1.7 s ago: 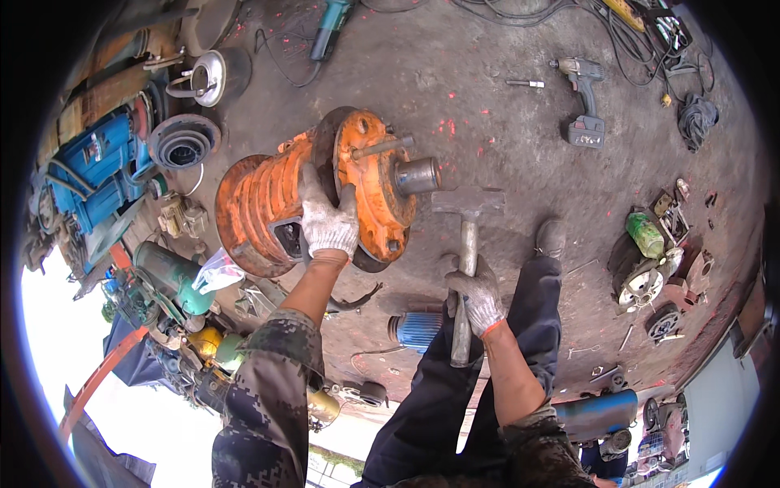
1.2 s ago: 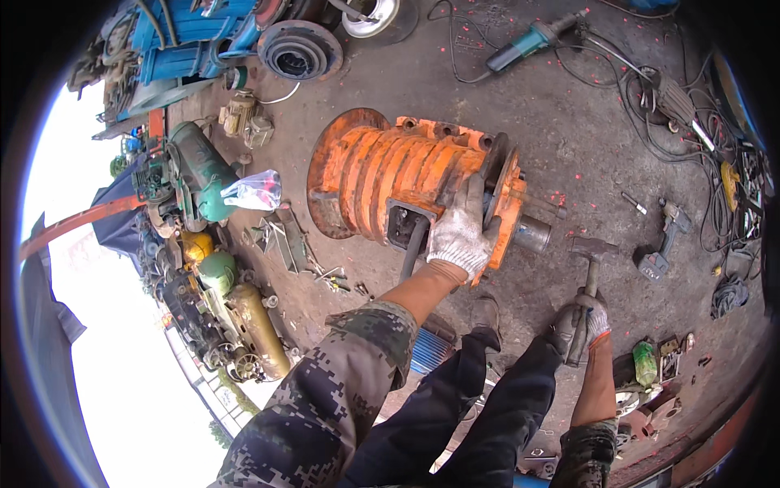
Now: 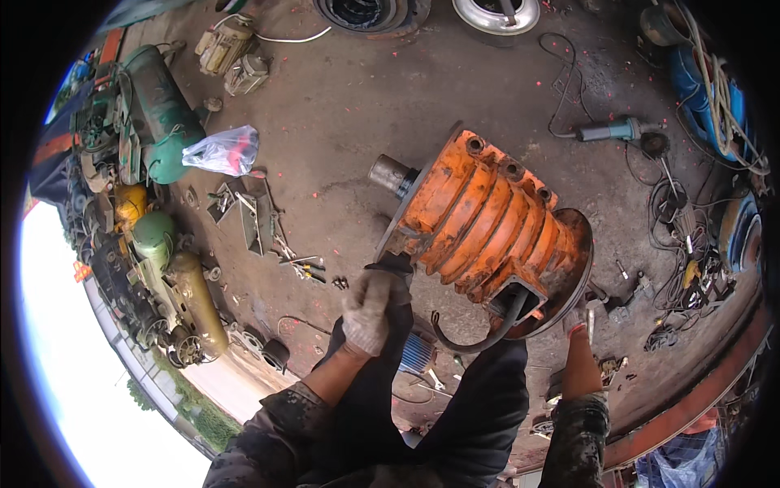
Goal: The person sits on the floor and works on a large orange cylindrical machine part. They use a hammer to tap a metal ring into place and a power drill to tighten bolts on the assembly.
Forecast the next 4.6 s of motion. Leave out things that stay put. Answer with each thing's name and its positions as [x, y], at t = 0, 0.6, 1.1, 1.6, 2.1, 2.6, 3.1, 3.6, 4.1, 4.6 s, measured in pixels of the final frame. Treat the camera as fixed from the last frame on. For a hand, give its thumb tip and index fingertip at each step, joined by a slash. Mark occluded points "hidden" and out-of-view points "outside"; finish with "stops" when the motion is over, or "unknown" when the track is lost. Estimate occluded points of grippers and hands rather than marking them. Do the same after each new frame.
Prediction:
large orange motor housing: [485, 229] [491, 224] [493, 231] [493, 239] [565, 274] [567, 275] [567, 287] [570, 284] [570, 281] [561, 275]
metal-handled sledge hammer: [590, 320] [586, 307] [586, 307] [586, 307] [583, 305] [572, 304] [562, 355] [546, 342] [543, 339] [542, 336]
left hand: [383, 277]/[398, 288] [340, 138]/[354, 150] [343, 135]/[350, 147] [303, 131]/[303, 136] [567, 265]/[565, 221] [568, 266]/[564, 222] [573, 268]/[569, 226] [571, 265]/[574, 228] [570, 261]/[573, 230] [563, 256]/[566, 223]
right hand: [575, 287]/[565, 278] [550, 286]/[547, 287] [553, 282]/[548, 285] [568, 271]/[556, 269] [575, 314]/[586, 307] [568, 313]/[574, 308] [550, 359]/[545, 353] [527, 352]/[525, 343] stops

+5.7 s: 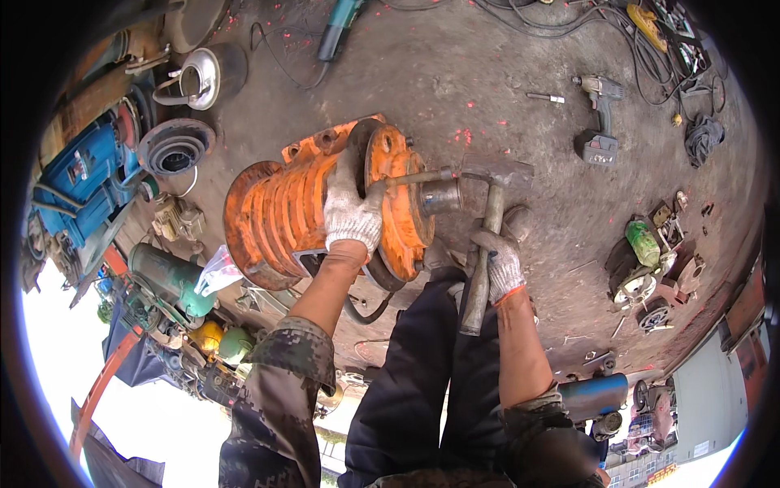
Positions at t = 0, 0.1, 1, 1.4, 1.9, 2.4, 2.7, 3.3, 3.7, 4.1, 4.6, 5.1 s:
metal-handled sledge hammer: [491, 222] [486, 212] [500, 194] [459, 206] [451, 203] [529, 235] [464, 258] [478, 254] [457, 256] [513, 243] [457, 216] [456, 207]
right hand: [474, 232]/[476, 226] [468, 227]/[469, 220] [478, 204]/[481, 201] [442, 229]/[444, 228] [436, 230]/[438, 228] [505, 241]/[507, 238] [444, 280]/[447, 271] [460, 272]/[464, 264] [434, 275]/[439, 269] [488, 252]/[494, 249] [438, 239]/[440, 233] [440, 228]/[443, 219]

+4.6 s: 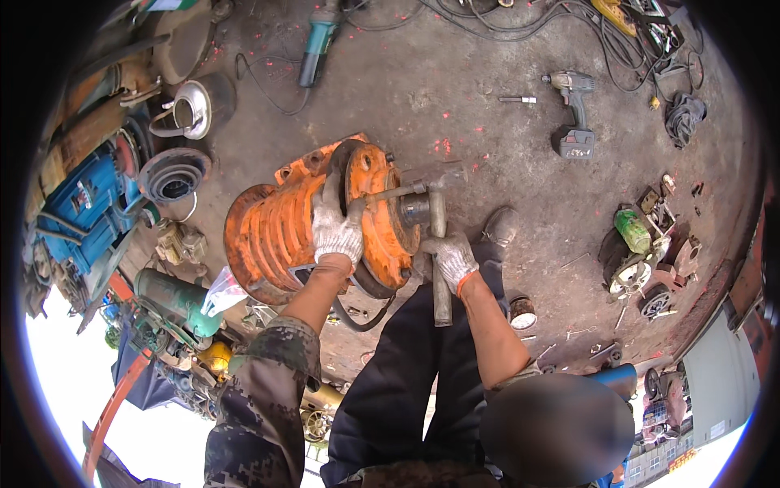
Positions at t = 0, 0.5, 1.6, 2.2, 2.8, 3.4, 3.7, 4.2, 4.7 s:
large orange motor housing: [322, 222] [317, 227] [320, 226] [330, 221] [334, 239] stops
metal-handled sledge hammer: [438, 222] [436, 214] [499, 166] stops
cordless impact wrench: [575, 112] [575, 112] [575, 112] [575, 112] [575, 112] [590, 141] [551, 216] [523, 229] [517, 215]
hex bit socket: [518, 99] [518, 99] [518, 99] [523, 97] [521, 179] [500, 188] [479, 203] [464, 247] [440, 255]
left hand: [361, 198]/[336, 171] [360, 201]/[336, 174] [351, 198]/[318, 172] [347, 194]/[320, 178] [512, 167]/[507, 156] [486, 169]/[493, 168] [464, 195]/[471, 193] [471, 238]/[460, 232] [455, 252]/[449, 237]
right hand: [422, 245]/[425, 240] [424, 235]/[426, 226] [494, 187]/[496, 184] [530, 102]/[529, 92] [548, 161]/[547, 146] [586, 142]/[586, 125] [548, 222]/[540, 196] [525, 231]/[512, 208] [509, 217]/[498, 206]

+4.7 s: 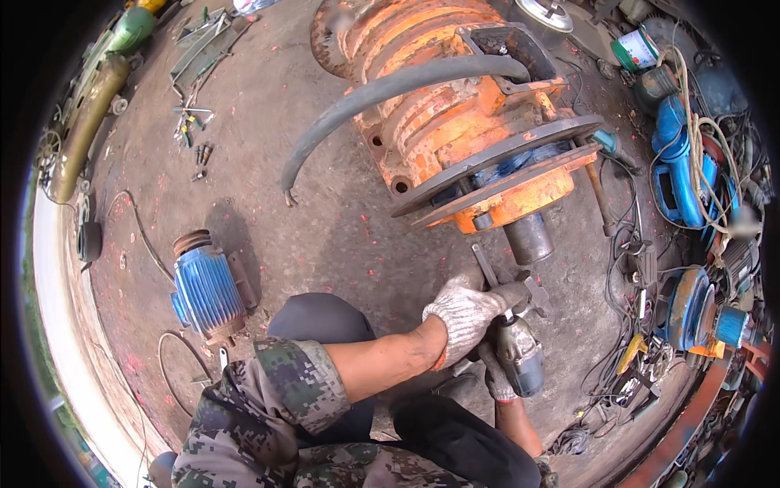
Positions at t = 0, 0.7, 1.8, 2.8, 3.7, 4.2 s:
cordless impact wrench: [509, 354] [517, 349] [514, 349] [518, 337] [527, 334] [524, 332]
hex bit socket: [490, 278] [502, 274] [486, 279] [503, 254] [510, 251] [510, 252]
left hand: [527, 298]/[520, 282] [529, 295]/[530, 300] [505, 268]/[527, 285] [533, 271]/[533, 285] stops
right hand: [475, 348]/[488, 329] [484, 349]/[501, 318] [478, 364]/[491, 325] [481, 340]/[501, 311] [512, 331]/[517, 313] [509, 334]/[521, 306]

